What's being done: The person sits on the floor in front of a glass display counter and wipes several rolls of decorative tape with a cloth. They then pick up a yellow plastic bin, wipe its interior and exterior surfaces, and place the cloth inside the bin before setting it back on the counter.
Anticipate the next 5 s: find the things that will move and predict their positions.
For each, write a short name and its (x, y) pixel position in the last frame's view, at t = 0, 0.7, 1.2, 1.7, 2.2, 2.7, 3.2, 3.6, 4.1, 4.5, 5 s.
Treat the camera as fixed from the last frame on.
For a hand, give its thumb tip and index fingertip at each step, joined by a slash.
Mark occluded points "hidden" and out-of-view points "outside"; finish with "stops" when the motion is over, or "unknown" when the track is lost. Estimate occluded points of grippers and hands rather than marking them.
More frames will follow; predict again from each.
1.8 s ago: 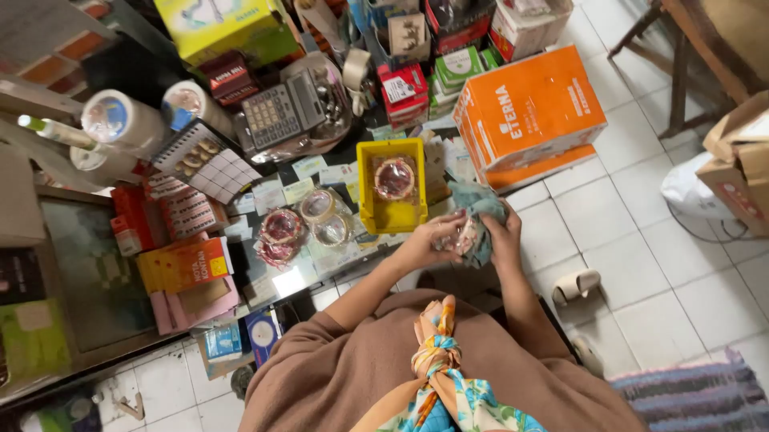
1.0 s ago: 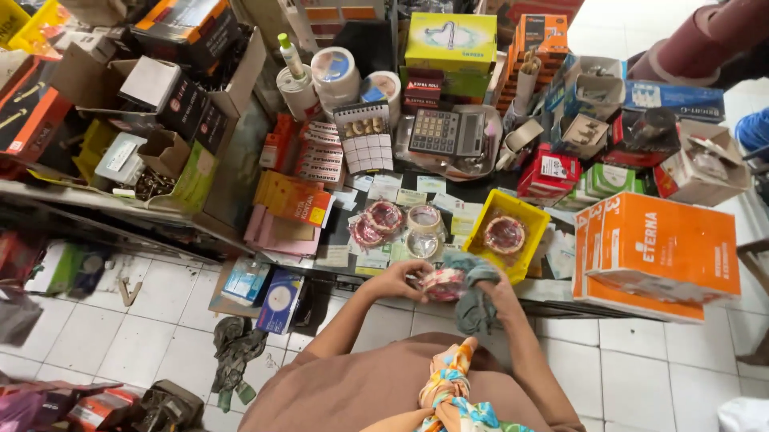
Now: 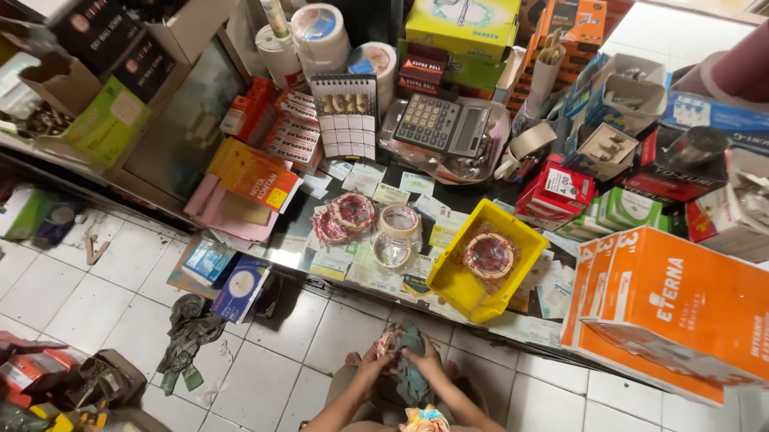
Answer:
grey-green cloth: (410, 366) (410, 351) (414, 373) (402, 395) (394, 388) (420, 373) (423, 362) (408, 396) (409, 390) (410, 385) (411, 383)
red-patterned wrapped tape roll: (388, 344) (397, 331) (402, 366) (392, 386) (385, 371) (392, 359) (405, 393) (347, 298) (341, 274) stops
left hand: (395, 353)/(393, 344) (401, 331)/(403, 335) (398, 360)/(401, 347) (401, 363)/(406, 359) (390, 352)/(390, 340) (383, 357)/(385, 348) (397, 388)/(407, 365) (363, 317)/(323, 290) (354, 292)/(310, 278) (462, 290)/(478, 293) (470, 304)/(471, 298)
right hand: (402, 348)/(420, 331) (407, 333)/(414, 323) (410, 355)/(420, 351) (395, 387)/(411, 367) (395, 387)/(402, 367) (415, 371)/(436, 357) (419, 366)/(430, 359) (410, 374)/(425, 376) (412, 371)/(416, 373) (418, 373)/(415, 370) (418, 367)/(422, 362)

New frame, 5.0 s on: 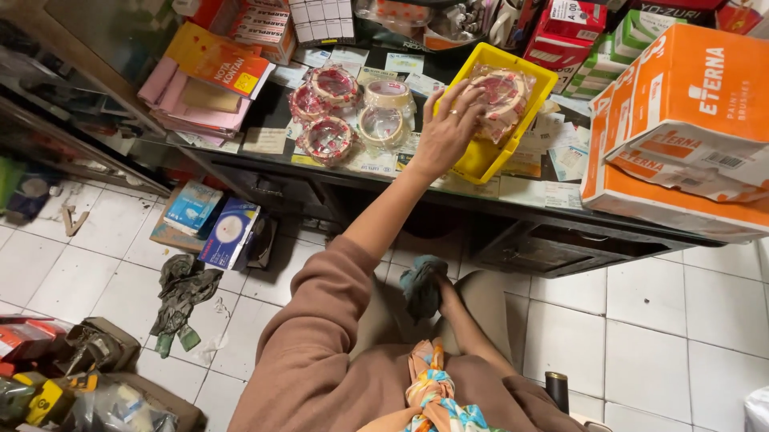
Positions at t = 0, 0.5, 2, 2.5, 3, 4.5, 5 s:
grey-green cloth: (422, 286) (449, 257) (438, 277) (436, 274) (422, 256) (423, 258) (437, 276)
red-patterned wrapped tape roll: (497, 96) (406, 225) (417, 278) (414, 275) (398, 266) (397, 265) (405, 277)
left hand: (482, 118)/(483, 108) (393, 249)/(387, 235) (411, 298)/(409, 280) (408, 283)/(407, 264) (400, 265)/(392, 255) (387, 266)/(395, 255) (398, 261)/(397, 250)
right hand: (429, 264)/(432, 266) (467, 242)/(458, 244) (431, 256)/(444, 256) (411, 265)/(425, 256) (410, 253)/(421, 242) (416, 253)/(427, 244) (424, 253)/(432, 250)

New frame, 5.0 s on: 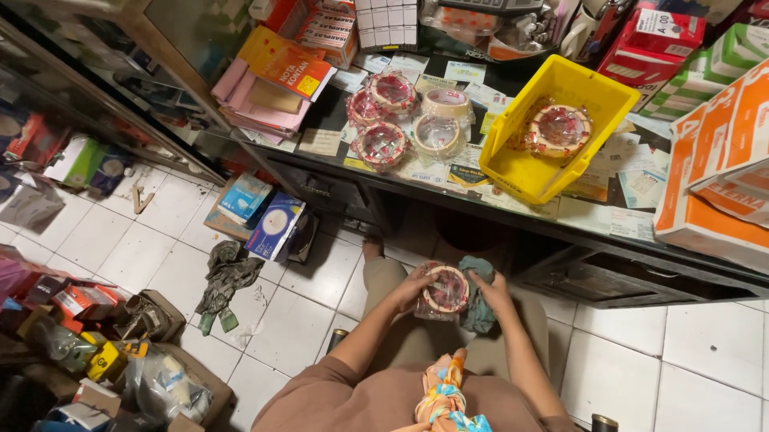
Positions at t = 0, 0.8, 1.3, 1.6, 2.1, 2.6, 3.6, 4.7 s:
grey-green cloth: (478, 294) (458, 285) (448, 267) (446, 282) (461, 322) (487, 279) (475, 281) (457, 260)
red-patterned wrapped tape roll: (445, 290) (441, 283) (436, 285) (433, 286) (463, 288) (440, 264) (406, 121) (406, 121)
red-patterned wrapped tape roll: (560, 128) (560, 128) (560, 128) (560, 128) (560, 128) (560, 128) (557, 123) (436, 261)
left hand: (439, 274)/(439, 262) (452, 275)/(446, 269) (451, 270)/(443, 269) (446, 282)/(441, 275) (452, 276)/(448, 262) (428, 262)/(421, 261) (529, 159)/(545, 141) (444, 282)/(432, 270)
right hand: (467, 269)/(475, 266) (465, 277)/(472, 258) (441, 287)/(446, 265) (456, 286)/(455, 262) (497, 279)/(477, 284) (503, 263)/(482, 267) (581, 330)/(556, 326) (452, 274)/(469, 254)

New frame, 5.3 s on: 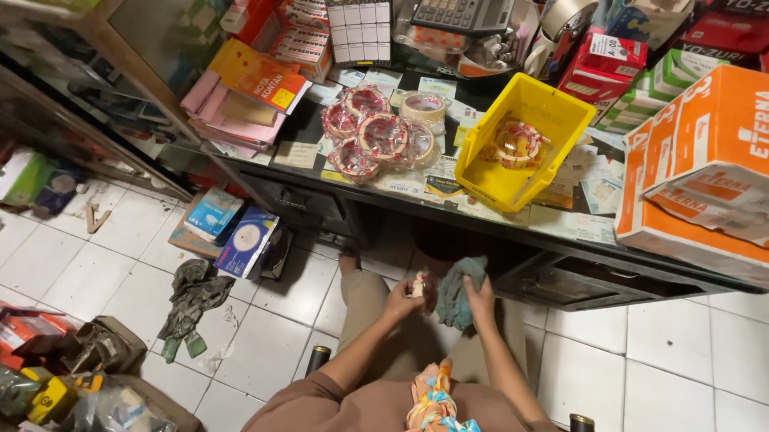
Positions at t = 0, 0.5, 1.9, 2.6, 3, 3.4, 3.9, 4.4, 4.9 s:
grey-green cloth: (458, 293) (440, 311) (458, 302) (440, 284) (432, 279) (454, 290) (456, 296) (454, 303) (447, 303)
red-patterned wrapped tape roll: (421, 289) (423, 304) (434, 274) (408, 279) (418, 290) (423, 290) (425, 286) (425, 273) (378, 127)
left hand: (424, 300)/(412, 293) (426, 321)/(421, 307) (430, 292)/(421, 273) (413, 271)/(406, 263) (430, 280)/(421, 275) (431, 297)/(424, 277) (423, 286)/(417, 267) (418, 268)/(417, 257) (393, 140)/(365, 110)
right hand: (467, 274)/(479, 268) (427, 282)/(442, 277) (445, 274)/(461, 277) (432, 285)/(445, 270) (436, 290)/(442, 267) (451, 266)/(465, 290) (458, 272)/(466, 281) (455, 271)/(461, 282) (448, 276)/(471, 289)

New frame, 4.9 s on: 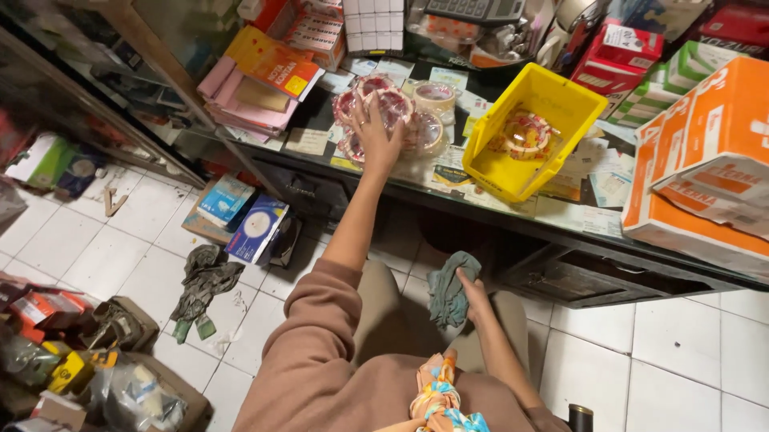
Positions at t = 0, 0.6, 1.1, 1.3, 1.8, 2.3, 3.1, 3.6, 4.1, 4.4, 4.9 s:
grey-green cloth: (451, 289) (453, 289) (458, 288) (458, 286) (472, 268) (448, 268) (458, 268) (458, 285) (448, 269) (452, 253) (450, 256)
red-patterned wrapped tape roll: (526, 136) (530, 134) (535, 123) (532, 120) (424, 247) (428, 266) (436, 263) (439, 258) (428, 247) (419, 254) (426, 265)
left hand: (403, 125)/(376, 94) (525, 150)/(528, 146) (519, 133)/(523, 133) (523, 152)/(515, 141) (417, 254)/(416, 255) (427, 267)/(429, 266) (423, 277)/(430, 263) (429, 265)/(427, 252) (421, 246)/(422, 238) (405, 233)/(420, 226) (426, 251)/(435, 246)
right hand: (452, 262)/(476, 277) (456, 263)/(472, 266) (465, 262)/(467, 268) (461, 262)/(467, 268) (475, 248)/(500, 264) (446, 255)/(459, 241) (458, 250)/(468, 243) (456, 260)/(460, 256) (434, 275)/(442, 255) (439, 269)/(455, 243) (452, 261)/(459, 238)

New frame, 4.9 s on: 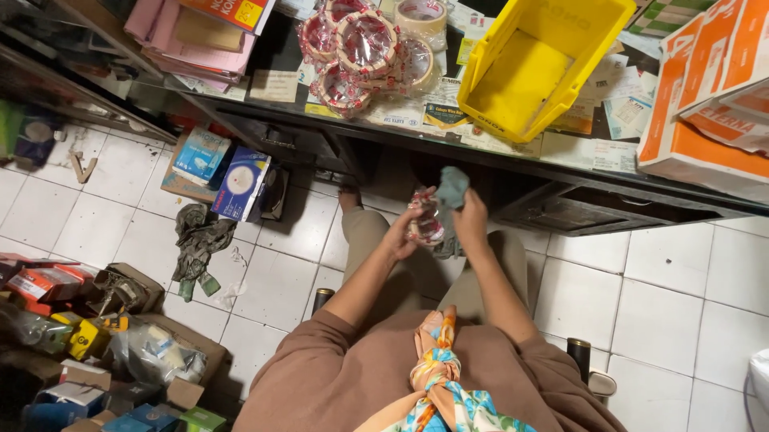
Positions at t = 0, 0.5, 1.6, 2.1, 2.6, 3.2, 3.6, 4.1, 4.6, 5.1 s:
grey-green cloth: (451, 204) (461, 205) (453, 225) (464, 222) (516, 215) (551, 238) (461, 249) (470, 249) (480, 252) (482, 253)
yellow plastic bin: (544, 65) (544, 65) (544, 65) (544, 65) (529, 65) (439, 224) (426, 231) (436, 228) (444, 228) (444, 233)
red-patterned wrapped tape roll: (425, 217) (432, 221) (305, 49) (301, 55) stops
left hand: (425, 204)/(434, 196) (425, 201)/(427, 194) (305, 63)/(286, 69) (413, 91)/(414, 70) (455, 121)/(447, 109) (362, 227)/(366, 216) (374, 231)/(375, 224) (396, 202)/(391, 199) (422, 244)/(410, 204) (420, 253)/(418, 183)
right hand: (453, 209)/(459, 183) (454, 193)/(454, 196) (444, 213)/(457, 203) (465, 204)/(476, 200) (525, 195)/(543, 193) (516, 242)/(562, 205) (463, 255)/(455, 232) (472, 218)/(482, 217) (478, 220)/(480, 223) (466, 223)/(481, 215)

